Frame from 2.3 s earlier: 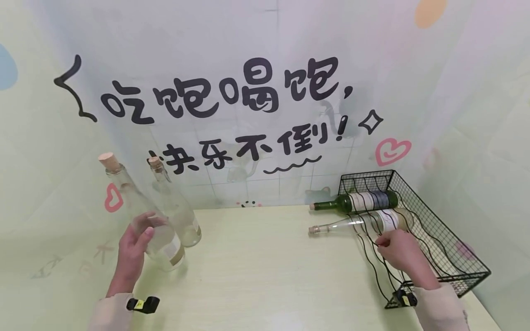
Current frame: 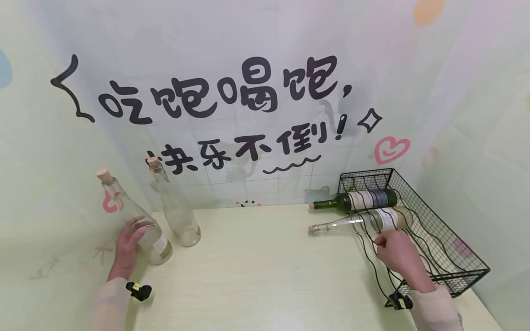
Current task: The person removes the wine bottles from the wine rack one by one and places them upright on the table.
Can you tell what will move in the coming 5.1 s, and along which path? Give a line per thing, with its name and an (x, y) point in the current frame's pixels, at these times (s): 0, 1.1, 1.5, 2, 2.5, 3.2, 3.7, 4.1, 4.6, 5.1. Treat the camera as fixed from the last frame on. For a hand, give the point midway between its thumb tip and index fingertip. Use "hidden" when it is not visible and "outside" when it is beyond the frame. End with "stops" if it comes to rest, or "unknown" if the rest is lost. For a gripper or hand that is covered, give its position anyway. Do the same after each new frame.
right hand: (371, 245) (354, 230) (339, 224) (327, 223) (320, 224) (319, 225) (325, 230) (325, 232) (325, 231) (317, 229)

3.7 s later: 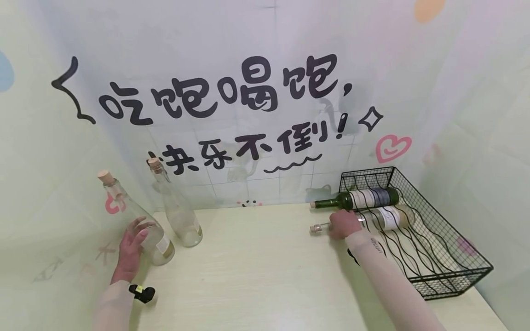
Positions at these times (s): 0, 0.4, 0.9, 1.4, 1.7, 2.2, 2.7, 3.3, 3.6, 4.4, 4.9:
clear glass bottle with cork: (367, 221) (366, 221) (366, 221) (361, 221) (356, 222) (351, 222) (347, 223) (339, 222) (337, 220) (335, 218) (334, 223)
left hand: (140, 223) (140, 223) (139, 223) (140, 224) (140, 224) (140, 224) (140, 224) (139, 223) (139, 223) (128, 223) (119, 221)
right hand: (326, 229) (326, 231) (327, 230) (318, 228) (314, 226) (310, 226) (303, 227) (299, 224) (301, 220) (303, 208) (311, 201)

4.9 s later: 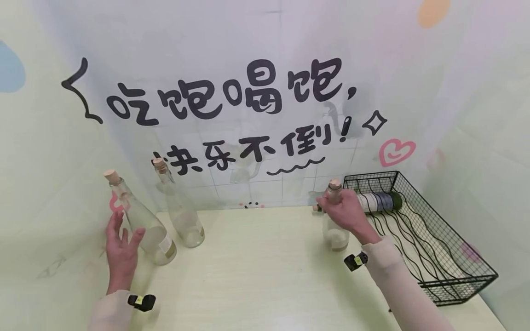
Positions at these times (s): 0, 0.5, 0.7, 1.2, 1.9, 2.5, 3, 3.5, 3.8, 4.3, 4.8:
clear glass bottle with cork: (336, 225) (331, 224) (328, 223) (320, 225) (307, 227) (294, 230) (283, 236) (274, 242) (273, 245) (272, 248) (266, 247)
left hand: (123, 220) (124, 221) (130, 224) (152, 225) (191, 222) (218, 220) (240, 221) (264, 230) (273, 240) (275, 247) (267, 245)
right hand: (313, 204) (318, 197) (320, 194) (319, 193) (305, 196) (288, 202) (272, 208) (259, 215) (253, 222) (249, 228) (241, 229)

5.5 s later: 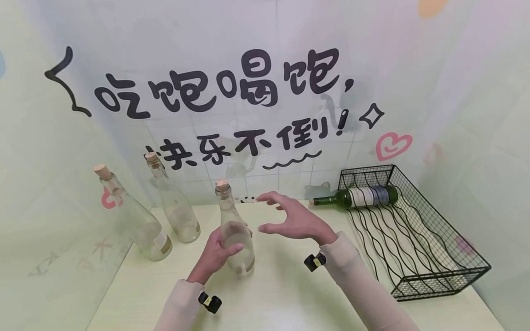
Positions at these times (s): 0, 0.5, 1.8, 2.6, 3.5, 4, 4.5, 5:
clear glass bottle with cork: (236, 235) (218, 232) (171, 235) (154, 240) stops
left hand: (238, 235) (221, 231) (177, 232) (157, 236) (153, 240) stops
right hand: (250, 214) (276, 206) (346, 199) (355, 212) (354, 211) (353, 212) (353, 212) (341, 198)

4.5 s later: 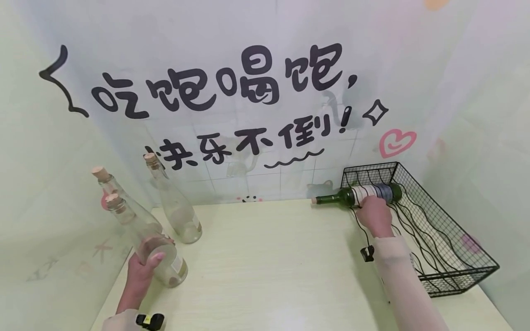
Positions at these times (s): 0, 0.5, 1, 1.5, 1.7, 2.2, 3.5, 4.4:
green wine bottle: (364, 195) (364, 195) (364, 195) (364, 195) (364, 195) (364, 196) (357, 196) (344, 195)
right hand: (357, 211) (344, 196) (328, 195) (318, 197) (317, 198) (315, 201) (312, 204) (298, 200)

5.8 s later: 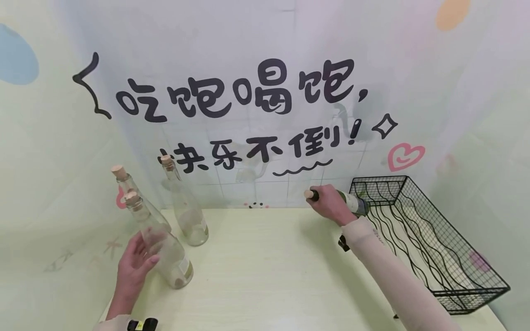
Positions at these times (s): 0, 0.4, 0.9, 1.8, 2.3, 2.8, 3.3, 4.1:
green wine bottle: (344, 201) (338, 202) (336, 209) (332, 207) (328, 210) (321, 218) (310, 227) (294, 238)
left hand: (147, 239) (137, 238) (129, 239) (174, 246) (202, 234) (221, 230) (242, 229) (276, 233)
right hand: (306, 200) (308, 194) (318, 187) (329, 179) (330, 181) (322, 189) (305, 197) (282, 212)

